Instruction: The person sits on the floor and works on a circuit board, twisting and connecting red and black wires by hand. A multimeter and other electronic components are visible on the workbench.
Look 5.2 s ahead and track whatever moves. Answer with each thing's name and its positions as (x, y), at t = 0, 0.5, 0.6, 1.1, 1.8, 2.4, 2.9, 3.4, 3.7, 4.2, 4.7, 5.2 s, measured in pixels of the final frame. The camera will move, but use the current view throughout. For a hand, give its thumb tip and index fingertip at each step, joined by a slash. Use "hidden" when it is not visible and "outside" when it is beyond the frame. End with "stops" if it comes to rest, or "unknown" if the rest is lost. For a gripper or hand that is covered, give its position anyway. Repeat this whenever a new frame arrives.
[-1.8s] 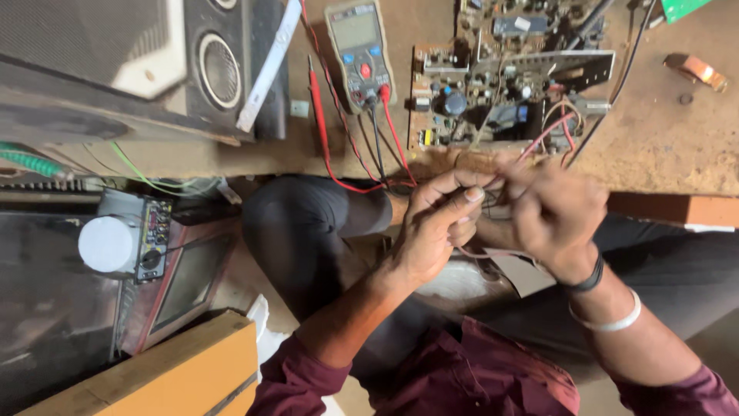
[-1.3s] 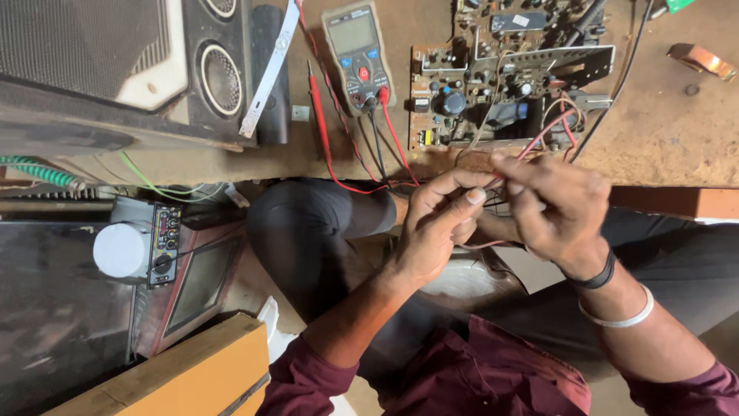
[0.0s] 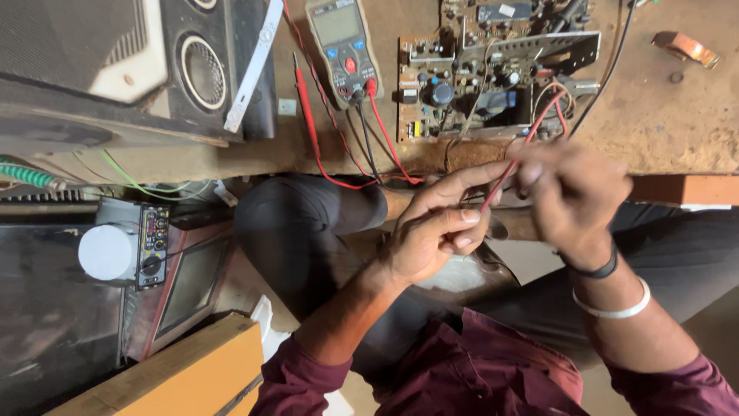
red high-voltage wire with suction cap: (501, 183) (494, 191) (498, 190) (501, 186) (490, 186) (491, 183) (494, 183) (500, 182) (500, 187) (503, 191) (498, 189) (487, 188)
left hand: (473, 217)/(503, 171) (473, 218)/(502, 173) (472, 219)/(500, 174) (476, 216)/(502, 176) (466, 213)/(494, 175) (467, 209)/(493, 172) (469, 213)/(491, 176) (471, 214)/(496, 174) (474, 217)/(499, 173) (474, 224)/(501, 178) (472, 222)/(498, 177) (469, 220)/(491, 180)
right hand: (529, 165)/(520, 154) (519, 181)/(505, 176) (533, 168)/(525, 155) (539, 163)/(528, 147) (519, 174)/(506, 160) (526, 164)/(511, 145) (522, 165)/(526, 152) (504, 201)/(498, 197) (502, 210)/(499, 204) (499, 218)/(502, 210) (550, 161)/(549, 157) (539, 157)/(534, 167)

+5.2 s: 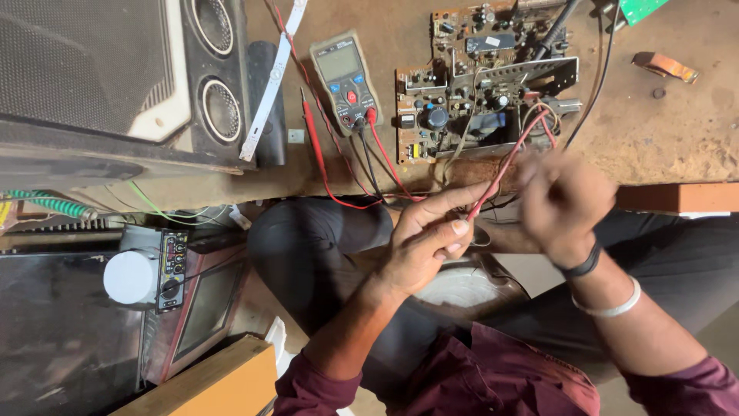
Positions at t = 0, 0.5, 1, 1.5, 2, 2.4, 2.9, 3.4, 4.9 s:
red high-voltage wire with suction cap: (485, 198) (494, 188) (537, 113) (540, 115) (523, 130) (509, 142) (506, 146) (505, 150) (482, 166)
small red-handled blade: hidden hidden (546, 157) (584, 102) (539, 128) (565, 78) (524, 118) hidden (509, 137)
left hand: (469, 229)/(489, 190) (479, 215)/(488, 187) (528, 132)/(538, 93) (521, 127)/(527, 112) (510, 133)/(519, 133) (492, 175)/(489, 149) (474, 169)/(496, 173) (478, 170)/(500, 176) (468, 185)/(454, 168)
right hand: (533, 166)/(529, 176) (546, 152)/(546, 142) (551, 165)/(555, 155) (585, 107)/(595, 99) (539, 137)/(553, 132) (571, 87)/(584, 80) (530, 126)/(539, 127) (517, 146)/(520, 145) (519, 140)/(524, 136)

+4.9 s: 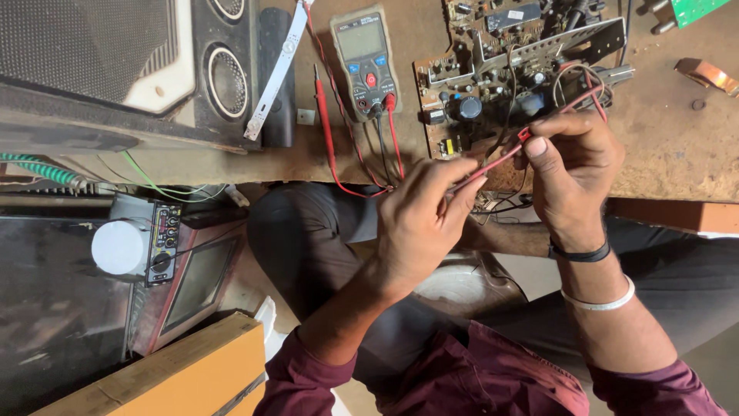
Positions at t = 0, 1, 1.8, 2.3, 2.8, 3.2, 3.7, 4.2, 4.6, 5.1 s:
red high-voltage wire with suction cap: (494, 164) (506, 166) (504, 175) (501, 158) (504, 150) (509, 150) (511, 149) (515, 171) stops
small red-handled blade: (524, 136) (525, 152) (523, 162) (524, 149) (536, 122) (553, 115) hidden hidden hidden hidden
left hand: (479, 183)/(466, 164) (476, 183)/(485, 192) (482, 186)/(487, 196) (483, 175)/(484, 169) (484, 175)/(480, 154) (488, 173)/(478, 160) (484, 175)/(483, 175) (484, 184)/(485, 186) stops
right hand: (534, 141)/(540, 136) (534, 159)/(541, 144) (535, 153)/(547, 138) (528, 152)/(542, 140) (539, 127)/(554, 124) (554, 118)/(570, 112) (511, 161)/(519, 157) (538, 158)/(539, 151) (539, 163)/(541, 159) (537, 166)/(539, 164)

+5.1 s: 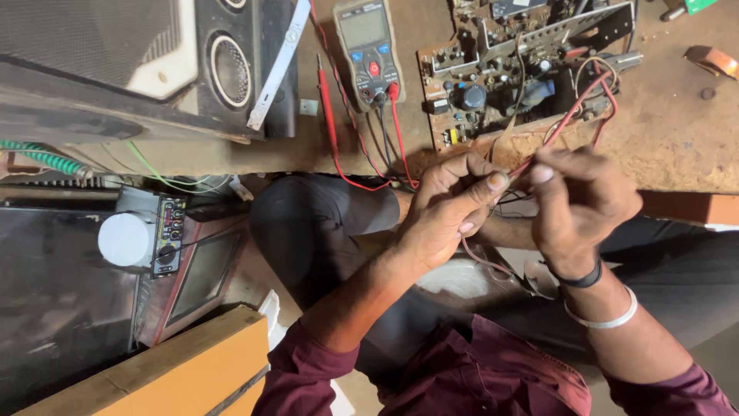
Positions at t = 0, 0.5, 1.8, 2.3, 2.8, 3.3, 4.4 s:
red high-voltage wire with suction cap: (521, 169) (530, 161) (550, 165) (549, 199) (559, 195) (553, 194) (541, 192)
brown circuit board: (520, 60) (520, 60) (525, 55) (543, 54) (541, 66) stops
small red-handled blade: hidden (509, 177) (604, 50) (562, 176) hidden hidden hidden
left hand: (493, 181)/(491, 185) (496, 185)/(497, 185) (510, 243)/(533, 173) (514, 230)/(538, 193) (513, 237)/(537, 204) (507, 238)/(534, 200) (501, 232)/(536, 195)
right hand: (542, 164)/(544, 163) (523, 174)/(528, 167) (617, 57)/(612, 55) (587, 172)/(582, 168) (552, 209)/(549, 207) (550, 203)/(550, 201) (530, 215)/(530, 213)

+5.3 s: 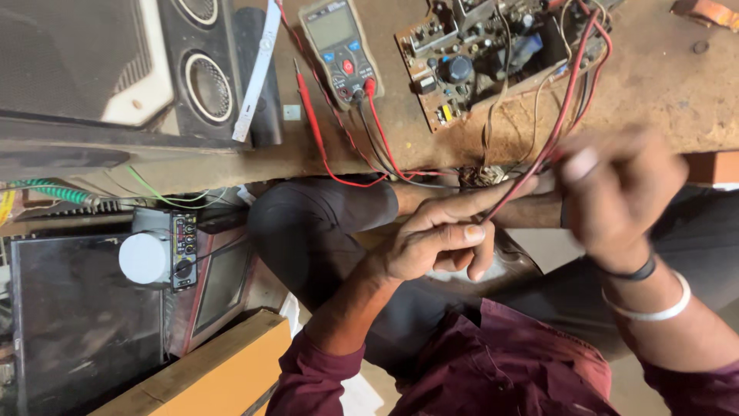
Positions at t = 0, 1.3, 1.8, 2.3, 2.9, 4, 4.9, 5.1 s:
red high-voltage wire with suction cap: (525, 177) (520, 174) (518, 183) (513, 191) (511, 181) (519, 174) (492, 176) (501, 172)
left hand: (479, 228)/(519, 183) (476, 217)/(516, 166) (483, 218)/(520, 173) (481, 217)/(516, 171) (476, 214)/(517, 166) (488, 201)/(495, 186) (470, 181)/(500, 158) (470, 186)/(498, 165)
right hand: (578, 147)/(577, 147) (563, 151)/(554, 149) (568, 167)/(544, 163) (549, 176)/(538, 170) (550, 166)/(544, 162) (506, 214)/(516, 197) (513, 176)/(504, 159) (534, 164)/(527, 142)

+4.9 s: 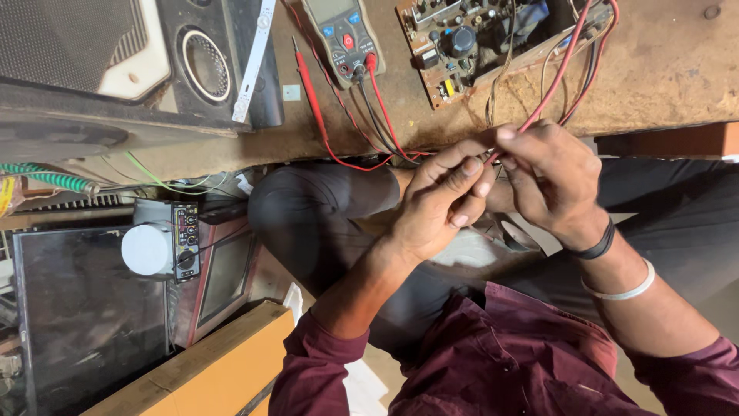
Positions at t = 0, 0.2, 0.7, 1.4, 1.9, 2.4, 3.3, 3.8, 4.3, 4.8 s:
red high-voltage wire with suction cap: (497, 153) (505, 148) (502, 161) (516, 161) (518, 158) (511, 162) (521, 133) (491, 112) (483, 117) (471, 105)
small red-handled blade: hidden hidden hidden hidden (539, 133) (556, 92) (590, 11) hidden hidden hidden
left hand: (473, 158)/(504, 133) (473, 163)/(503, 141) (476, 170)/(506, 145) (488, 185)/(516, 147) (490, 185)/(514, 151) (489, 186)/(513, 150) (480, 181)/(512, 137) (446, 151)/(475, 122) (443, 145)/(468, 126) (429, 139)/(450, 121)
right hand: (518, 152)/(509, 133) (540, 138)/(533, 114) (534, 154)/(509, 133) (550, 149)/(534, 122) (548, 155)/(527, 128) (545, 160)/(512, 135) (618, 19)/(592, 8) (622, 46)/(588, 9) (603, 38)/(577, 6) (567, 61)/(534, 24)

